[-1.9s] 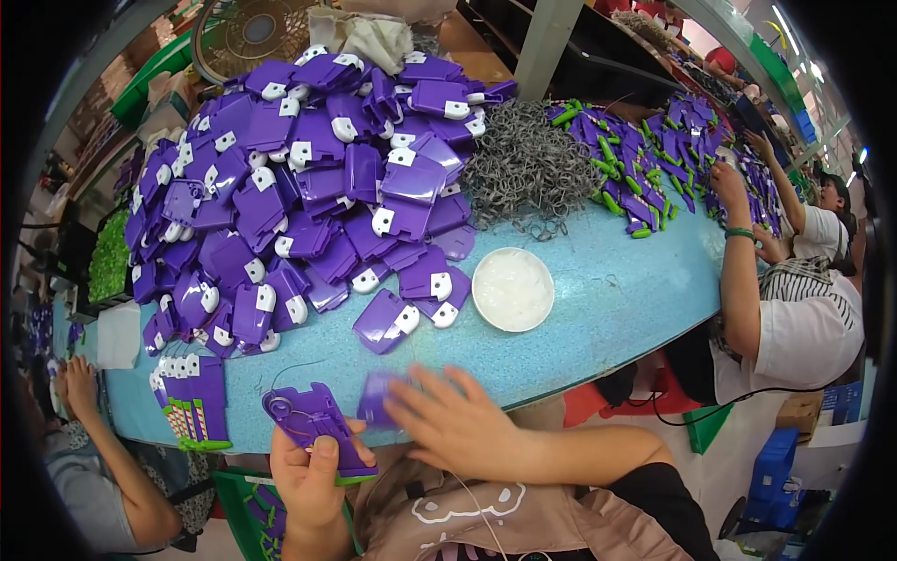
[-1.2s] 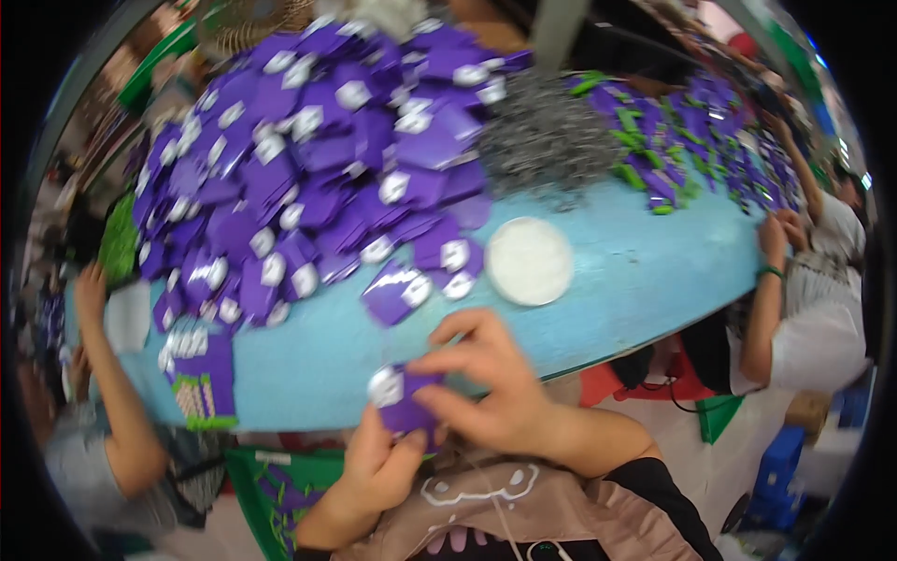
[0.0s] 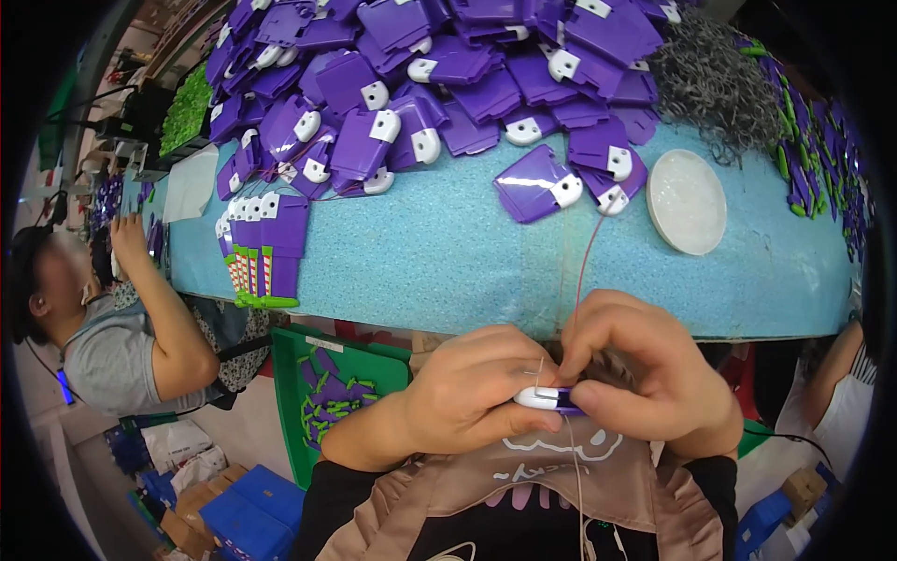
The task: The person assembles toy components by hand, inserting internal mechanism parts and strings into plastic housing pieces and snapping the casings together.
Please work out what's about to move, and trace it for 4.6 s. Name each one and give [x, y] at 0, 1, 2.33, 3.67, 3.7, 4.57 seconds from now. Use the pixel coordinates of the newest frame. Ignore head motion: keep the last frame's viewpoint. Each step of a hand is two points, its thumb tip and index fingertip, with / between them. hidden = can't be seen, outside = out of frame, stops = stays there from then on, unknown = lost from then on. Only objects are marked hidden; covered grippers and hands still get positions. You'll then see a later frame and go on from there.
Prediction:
purple toy housing with green-tipped slider: [552, 394] [546, 360] [551, 389] [267, 245] [275, 260] [275, 260]
purple cover with white corner: [549, 403] [538, 340] [545, 366] [271, 232] [278, 240] [278, 240]
purple housing half with white corner: hidden hidden hidden [425, 254] [435, 260] [523, 306]
purple cover with white corner: hidden hidden hidden [433, 260] [442, 266] [522, 313]
left hand: [554, 434]/[555, 383] [490, 330]/[536, 311] [496, 342]/[547, 317] [300, 232]/[254, 184] [301, 231]/[254, 181] [488, 216]/[417, 113]
right hand: [575, 416]/[574, 372] [543, 403]/[570, 295] [533, 460]/[555, 289] [456, 314]/[430, 267] [472, 324]/[447, 279] [550, 348]/[537, 321]

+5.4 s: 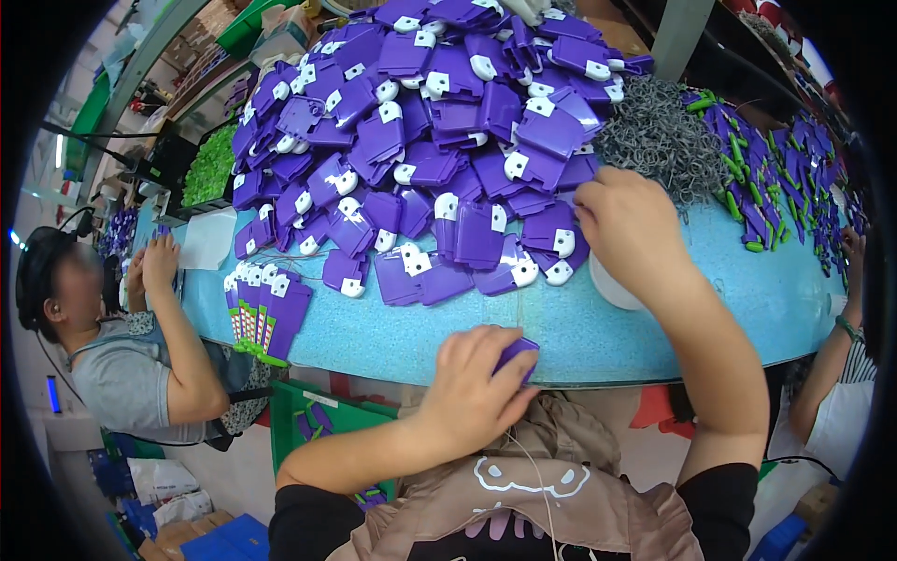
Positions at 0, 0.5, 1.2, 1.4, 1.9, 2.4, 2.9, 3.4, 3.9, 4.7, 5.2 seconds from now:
purple housing half with white corner: [516, 356] [519, 330] [486, 359] [521, 380] [531, 396] [530, 399] [543, 388] [628, 326] [472, 284] [552, 508] [564, 400]
purple cover with white corner: [516, 363] [505, 350] [489, 331] stops
purple and green slider with string: hidden hidden hidden [757, 229] [747, 282] [780, 225] [785, 244] [797, 382] [555, 489] [467, 525] [517, 423]
purple and green slider with string: hidden hidden hidden hidden hidden hidden hidden [769, 331] [757, 303] [739, 268] [739, 268]
left hand: [522, 391]/[532, 354] [530, 364]/[542, 326] [481, 355]/[509, 341] [513, 374]/[534, 367] [523, 388]/[538, 398] [520, 389]/[541, 403] [531, 386]/[550, 395] [629, 396]/[632, 324] [480, 315]/[474, 289] [525, 528]/[567, 522] [551, 443]/[552, 418]
right hand: [584, 217]/[586, 207] [586, 209]/[590, 209] [667, 307]/[684, 271] [738, 262]/[758, 254] [759, 295]/[763, 268] [796, 245]/[789, 217] [801, 270]/[799, 239] [801, 397]/[801, 360] [598, 503]/[572, 485] [529, 454]/[510, 430] [584, 385]/[600, 375]

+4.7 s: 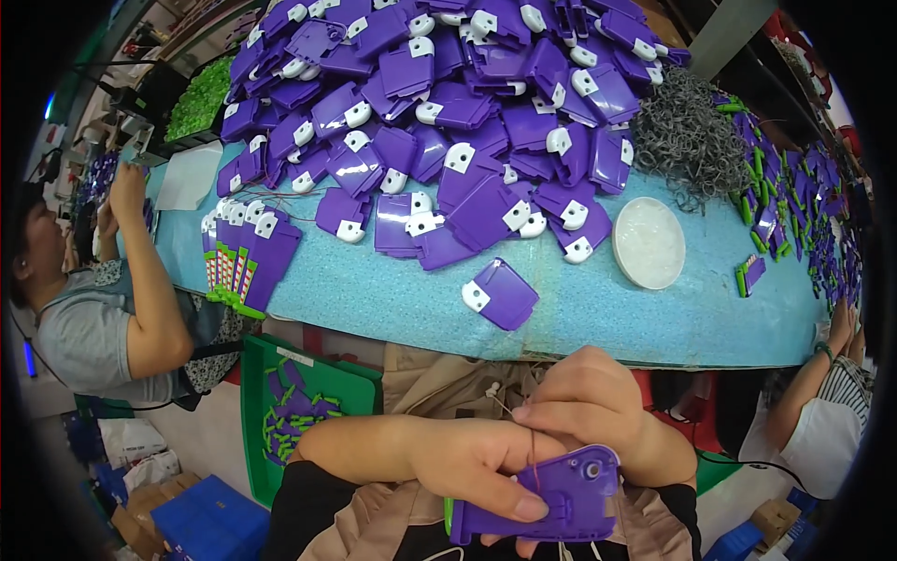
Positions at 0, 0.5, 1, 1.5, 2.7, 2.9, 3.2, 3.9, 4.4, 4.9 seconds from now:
purple housing half with white corner: [568, 494] [579, 376] [583, 375] [587, 424] [432, 295] [486, 292] [471, 295] [480, 302] [474, 301] [481, 315]
purple and green slider with string: [484, 516] [534, 399] [543, 400] [523, 432] [455, 357] [496, 360] [494, 363] [505, 367] [503, 364] [493, 371]
small metal torsion spring: hidden hidden hidden hidden [699, 223] [702, 222] [719, 244] [707, 303] [711, 303] hidden
left hand: [543, 516]/[579, 507] [565, 422]/[564, 394] [573, 422]/[575, 390] [551, 461]/[580, 440] [447, 325]/[450, 296] [491, 319]/[495, 287] [486, 332]/[492, 298] [495, 331]/[498, 310] [488, 333]/[490, 311] [490, 350]/[497, 321]
right hand: [540, 433]/[526, 406] [607, 361]/[630, 352] [605, 364]/[624, 355] [656, 271]/[655, 241] [705, 243]/[709, 238] [704, 237]/[710, 237] [727, 254]/[731, 258] [730, 267]/[732, 258] [712, 306]/[720, 299] [705, 260]/[712, 260]

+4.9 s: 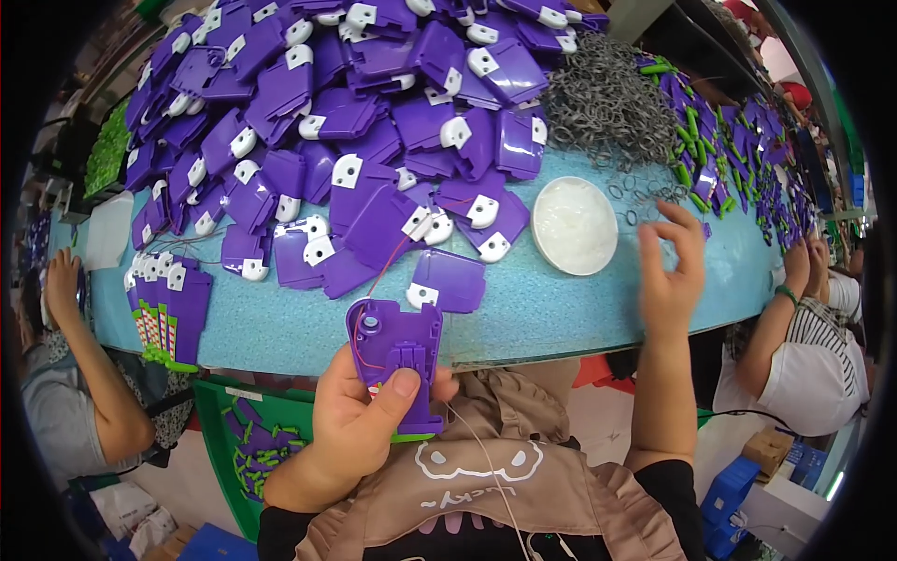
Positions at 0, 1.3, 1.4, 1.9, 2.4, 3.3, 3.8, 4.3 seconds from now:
purple housing half with white corner: [395, 341] [494, 381] [481, 378] [426, 374] [372, 326] [459, 381] [401, 378] [429, 380]
purple cover with white corner: [447, 280] [447, 280] [447, 280] [447, 280] [472, 335] [449, 398] [397, 397] [419, 391]
purple and green slider with string: [413, 404] [452, 417] [444, 415] [387, 417] [379, 392] [427, 419] [431, 415] [457, 448]
small metal torsion spring: hidden [486, 368] [483, 362] [406, 336] [338, 310] [357, 361] [369, 389] hidden
left hand: [410, 378]/[415, 343] [482, 430]/[489, 414] [476, 425]/[479, 409] [411, 415]/[420, 380] [371, 374]/[370, 330] [445, 421]/[442, 355] [407, 416]/[405, 372] [370, 390]/[397, 354]
right hand: [644, 235]/[651, 233] [499, 379]/[489, 299] [481, 383]/[477, 295] [465, 373]/[472, 276] [489, 341]/[476, 301] [461, 417]/[477, 381] [453, 422]/[455, 388] [439, 436]/[438, 362]

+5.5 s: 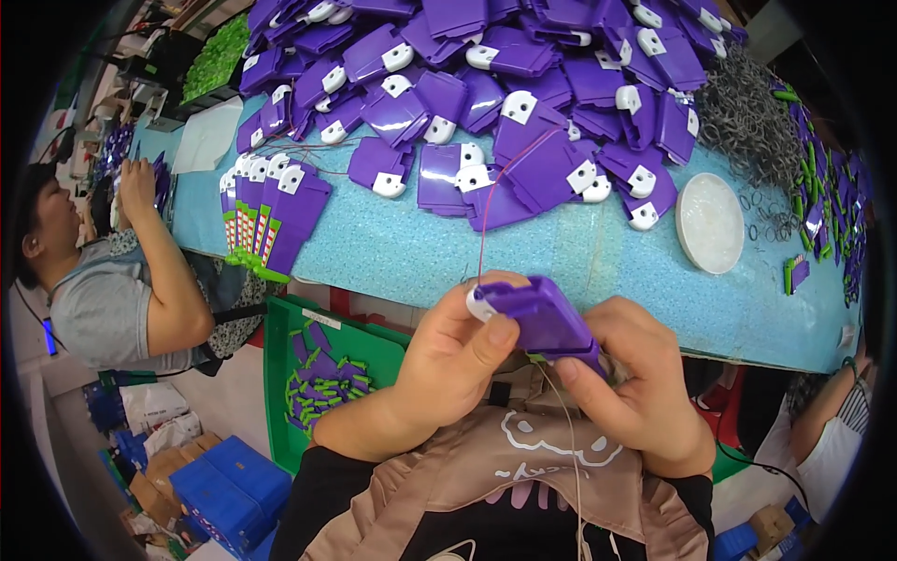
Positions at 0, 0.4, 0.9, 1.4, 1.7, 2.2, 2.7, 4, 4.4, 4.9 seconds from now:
purple housing half with white corner: [541, 314] [533, 321] [450, 267] [324, 161] [320, 182] [320, 182] [326, 177] [329, 189] stops
purple cover with white corner: [535, 323] [524, 322] [440, 266] [323, 158] [319, 179] [319, 179] [325, 174] [329, 187] stops
purple and green slider with string: [547, 360] [541, 388] [471, 331] [349, 265] [300, 237] stops
purple and green slider with string: [796, 273] [796, 273] [796, 273] [796, 273] [796, 273] [796, 273] [796, 273] [791, 274] [810, 320] [540, 483]
purple housing half with white corner: [380, 167] [380, 167] [380, 167] [405, 238] [453, 269] [555, 309] [567, 292] [631, 305] [626, 342] [630, 443]
left hand: [499, 334]/[522, 289] [477, 321]/[519, 284] [379, 261]/[408, 243] [323, 182]/[298, 145] [316, 184]/[251, 147] [247, 161]/[229, 160] [338, 181]/[317, 126] [626, 321]/[616, 257] [610, 329]/[635, 328] [603, 435]/[624, 445]
right hand: [558, 371]/[575, 349] [538, 397]/[559, 324] [460, 403]/[478, 163] [430, 291]/[417, 263] [484, 294]/[442, 230] [573, 346]/[558, 316] [577, 336]/[568, 302] [772, 273]/[790, 254] [783, 333]/[800, 326] [616, 387]/[616, 348]

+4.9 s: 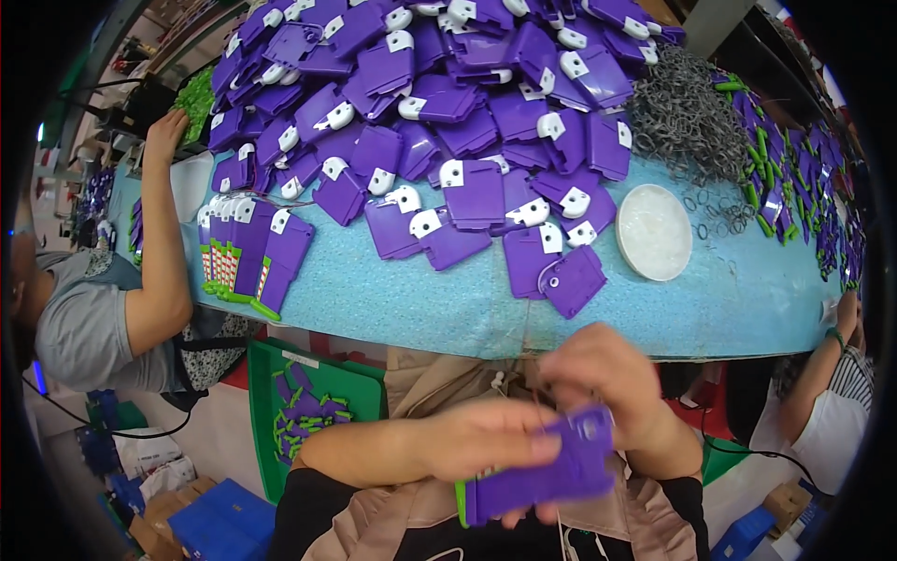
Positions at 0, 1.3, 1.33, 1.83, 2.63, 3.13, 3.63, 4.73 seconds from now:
purple and green slider with string: [498, 495] [525, 415] [524, 415] [517, 413] [520, 414] [512, 419] [473, 407] [486, 399]
purple housing half with white corner: [575, 452] [564, 377] [563, 377] [555, 375] [555, 376] [556, 380] [511, 375] [505, 340]
left hand: [549, 447]/[578, 454] [562, 429]/[571, 406] [561, 429]/[570, 406] [553, 426]/[566, 399] [555, 430]/[565, 393] [550, 433]/[560, 403] [517, 419]/[539, 387] [493, 377]/[508, 350]
right hand: [562, 401]/[553, 365] [601, 368]/[625, 372] [601, 367]/[623, 371] [593, 369]/[620, 360] [597, 369]/[627, 365] [590, 381]/[609, 353] [610, 339]/[626, 309] [732, 245]/[735, 250]

